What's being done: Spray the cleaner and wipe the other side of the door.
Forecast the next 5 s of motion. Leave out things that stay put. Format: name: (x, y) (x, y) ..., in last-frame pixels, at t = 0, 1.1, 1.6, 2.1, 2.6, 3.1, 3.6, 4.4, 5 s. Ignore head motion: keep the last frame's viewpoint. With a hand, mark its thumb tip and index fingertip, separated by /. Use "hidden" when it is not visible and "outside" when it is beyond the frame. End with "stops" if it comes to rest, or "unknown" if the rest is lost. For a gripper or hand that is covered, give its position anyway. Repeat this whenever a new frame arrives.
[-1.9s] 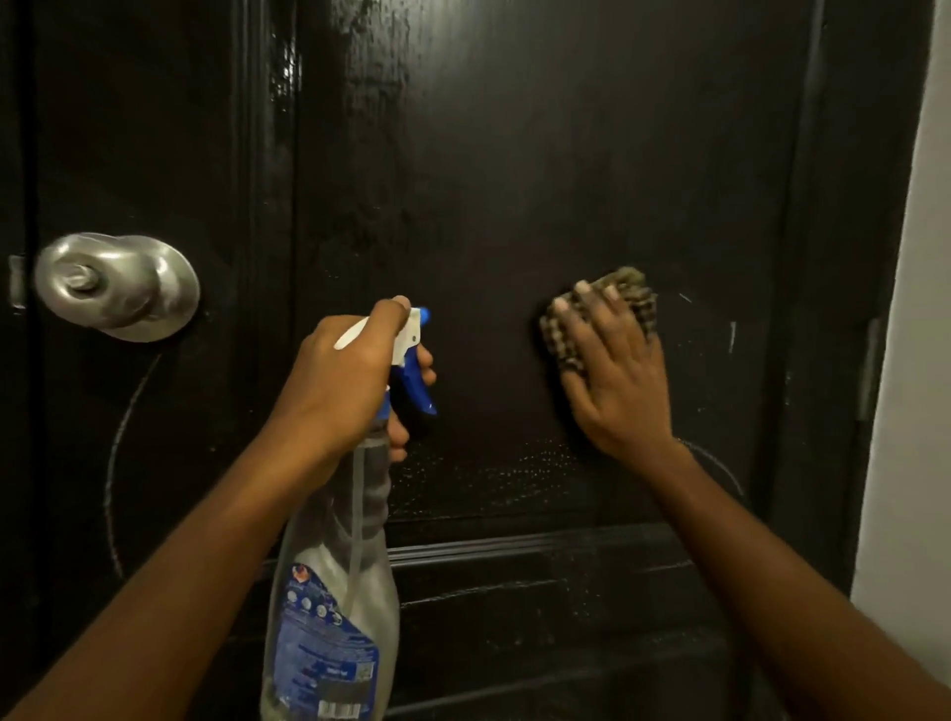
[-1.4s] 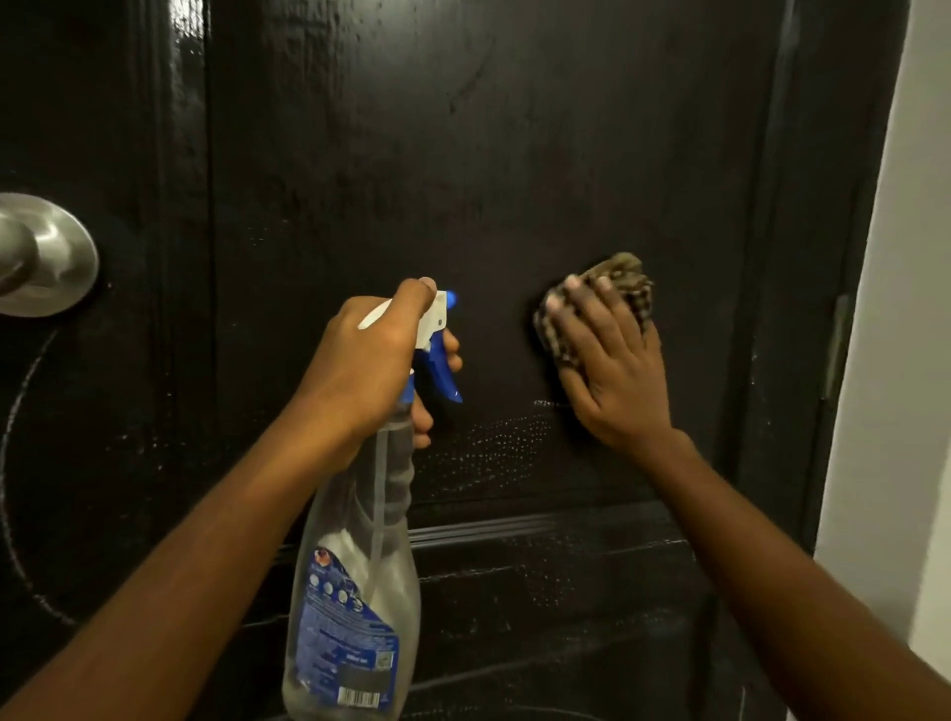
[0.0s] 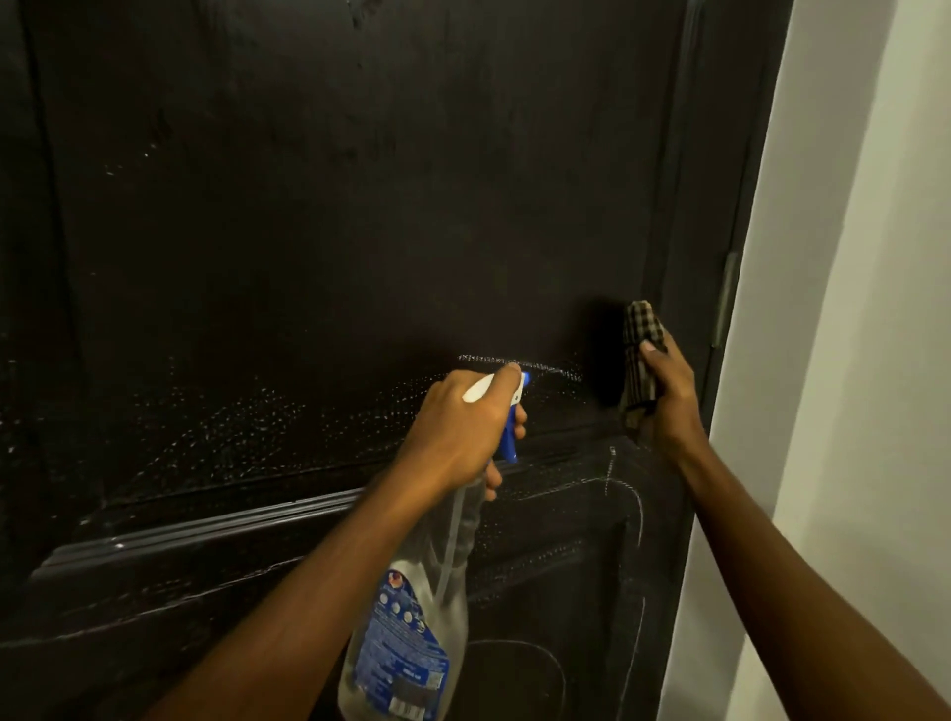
clear spray bottle with blue trigger: (428, 565) (334, 611) (238, 668) (155, 701) outside outside outside outside outside
checkered cleaning cloth: (640, 364) (613, 389) (535, 350) (523, 360) (498, 383) (465, 394) (227, 465) (154, 443) (138, 466)
left hand: (516, 360)/(522, 422) (407, 378)/(430, 439) (327, 397)/(352, 458) (236, 409)/(278, 474) (136, 421)/(188, 493) (111, 444)/(158, 521) outside outside outside
right hand: (640, 347)/(635, 317) (576, 387)/(614, 349) (487, 351)/(528, 308) (477, 357)/(519, 316) (452, 384)/(494, 340) (414, 404)/(454, 349) (190, 527)/(147, 462) (92, 527)/(50, 457) (91, 536)/(55, 454)

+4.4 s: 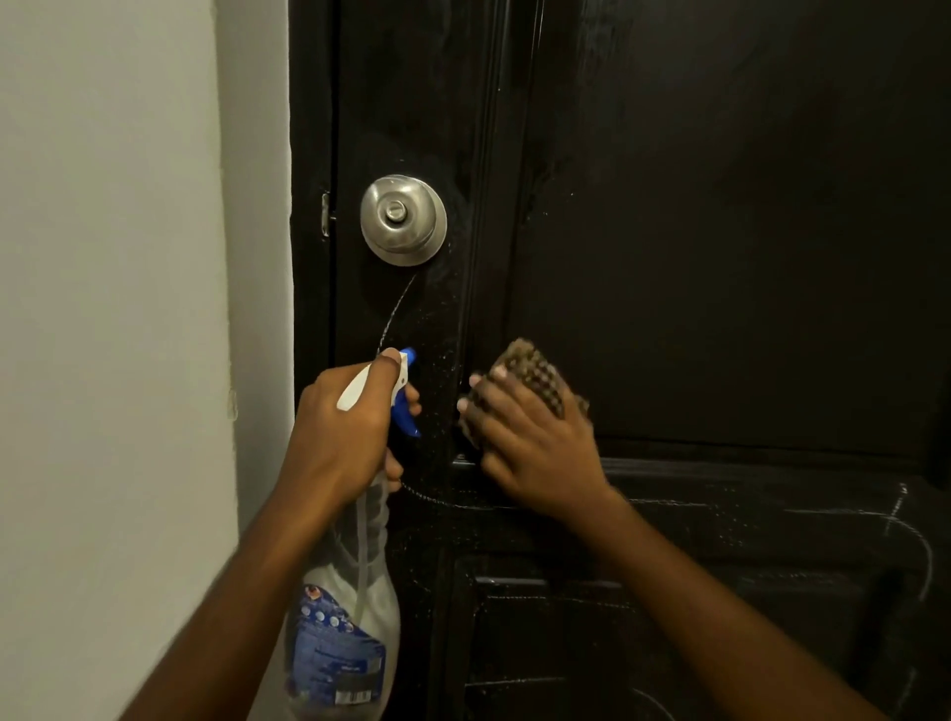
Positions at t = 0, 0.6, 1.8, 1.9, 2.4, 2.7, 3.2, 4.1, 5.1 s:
clear spray bottle with blue trigger: (352, 553) (329, 559) (235, 583) (248, 582) (362, 569) (409, 569) (392, 573) (531, 583) (746, 616)
checkered cleaning cloth: (522, 394) (517, 408) (416, 426) (446, 358) (520, 438) (640, 452) (560, 446) (798, 480) (818, 484)
left hand: (386, 347)/(416, 398) (360, 349)/(393, 399) (268, 357)/(310, 407) (285, 361)/(328, 411) (392, 373)/(422, 421) (437, 384)/(463, 428) (423, 394)/(445, 431) (569, 415)/(586, 460) (785, 453)/(798, 502)
right hand: (484, 441)/(468, 392) (487, 447)/(477, 390) (402, 476)/(361, 431) (425, 401)/(404, 346) (502, 475)/(483, 426) (613, 483)/(610, 430) (530, 483)/(527, 429) (752, 489)/(785, 446) (780, 508)/(796, 456)

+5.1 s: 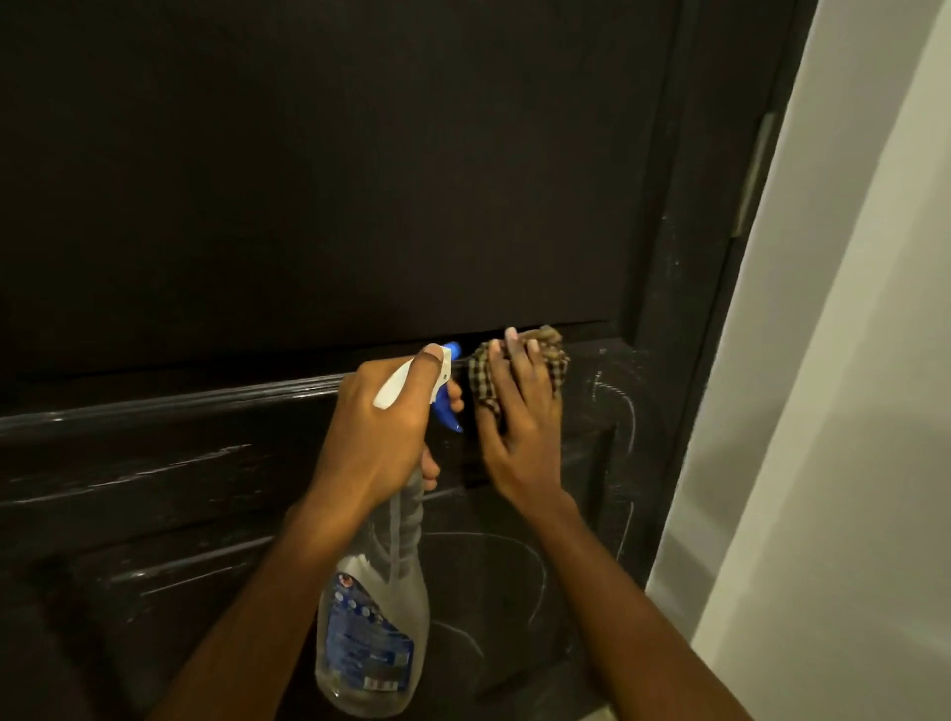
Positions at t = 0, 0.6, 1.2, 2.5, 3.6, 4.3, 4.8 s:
clear spray bottle with blue trigger: (385, 543) (474, 475) (496, 375) (502, 387) (331, 548) (68, 657) (116, 682)
checkered cleaning cloth: (517, 367) (649, 315) (662, 256) (709, 257) (579, 372) (380, 419) (341, 449)
left hand: (429, 341)/(456, 395) (521, 301)/(539, 352) (557, 181)/(574, 249) (561, 185)/(575, 252) (361, 346)/(396, 391) (131, 419)/(187, 455) (150, 480)/(215, 507)
right hand: (485, 400)/(497, 341) (613, 319)/(640, 278) (621, 262)/(659, 219) (677, 240)/(722, 222) (544, 364)/(582, 337) (363, 425)/(403, 369) (301, 475)/(340, 416)

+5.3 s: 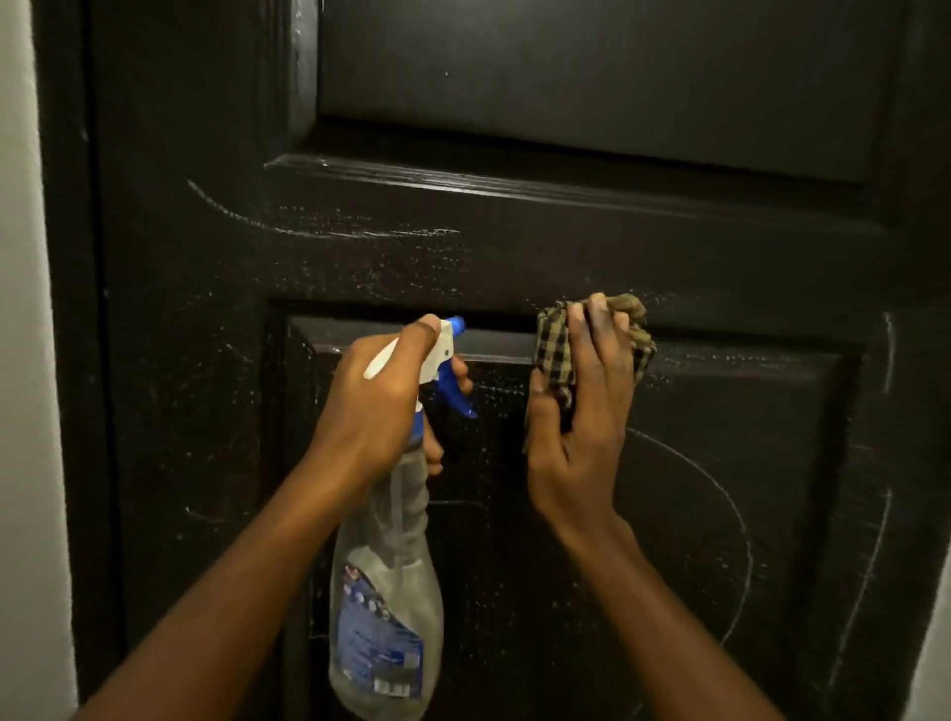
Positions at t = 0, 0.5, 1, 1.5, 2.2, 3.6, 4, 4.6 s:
clear spray bottle with blue trigger: (395, 528) outside outside (585, 654) (657, 546) (405, 534) (288, 575) (137, 578)
checkered cleaning cloth: (591, 348) (778, 518) (710, 452) (857, 423) outside (610, 255) (624, 249) (525, 241)
left hand: (432, 314)/(468, 376) (423, 538)/(477, 600) (490, 487)/(525, 548) (658, 399)/(672, 461) (723, 335)/(723, 390) (450, 289)/(480, 353) (341, 293)/(375, 357) (168, 291)/(227, 353)
right hand: (542, 374)/(584, 307) (695, 540)/(752, 437) (656, 466)/(710, 407) (802, 432)/(863, 375) (916, 346)/outside (571, 305)/(574, 231) (559, 243)/(612, 188) (470, 265)/(501, 190)

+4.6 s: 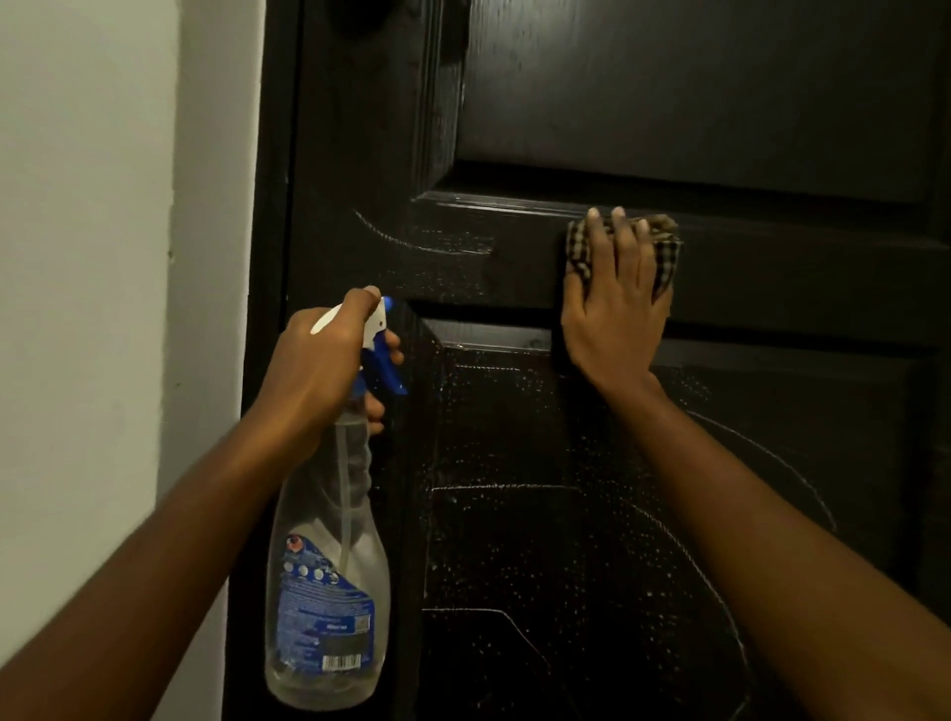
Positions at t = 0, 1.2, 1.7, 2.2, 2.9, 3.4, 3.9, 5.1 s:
clear spray bottle with blue trigger: (334, 508) (160, 545) (151, 563) (185, 614) outside outside outside outside
checkered cleaning cloth: (623, 254) (355, 206) (358, 173) (387, 264) (388, 264) (345, 452) (331, 422) (336, 631)
left hand: (372, 283)/(397, 336) (182, 305)/(235, 352) (180, 331)/(230, 374) (227, 380)/(269, 429) (258, 494)/(288, 543) (228, 502)/(260, 542) (198, 535)/(240, 573) (210, 697)/(238, 714)
right hand: (573, 275)/(602, 213) (320, 256)/(314, 188) (318, 221)/(314, 152) (375, 316)/(342, 265) (365, 315)/(338, 263) (326, 515)/(287, 468) (298, 483)/(269, 426) (319, 699)/(271, 656)

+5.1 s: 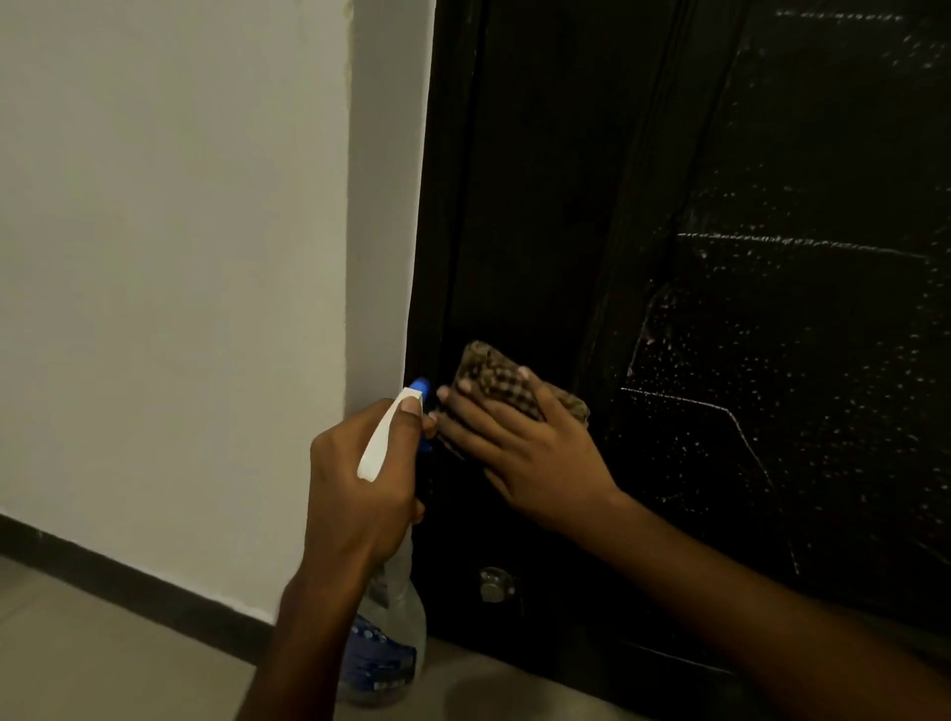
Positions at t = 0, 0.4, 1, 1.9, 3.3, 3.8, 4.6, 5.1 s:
clear spray bottle with blue trigger: (391, 565) (352, 567) (301, 609) (313, 608) (364, 608) (361, 613) (398, 618) (437, 627)
checkered cleaning cloth: (508, 397) (544, 284) (527, 414) (500, 468) (458, 557) (522, 583) (563, 646) (567, 660)
left hand: (409, 403)/(432, 431) (375, 413)/(398, 431) (322, 432)/(351, 456) (335, 454)/(367, 481) (389, 462)/(411, 484) (386, 469)/(404, 487) (429, 474)/(453, 504) (477, 484)/(496, 510)
right hand: (487, 454)/(445, 403) (499, 325)/(495, 250) (499, 454)/(474, 398) (472, 518)/(447, 461) (446, 607)/(412, 571) (504, 620)/(483, 571) (568, 682)/(515, 645) (591, 686)/(528, 661)

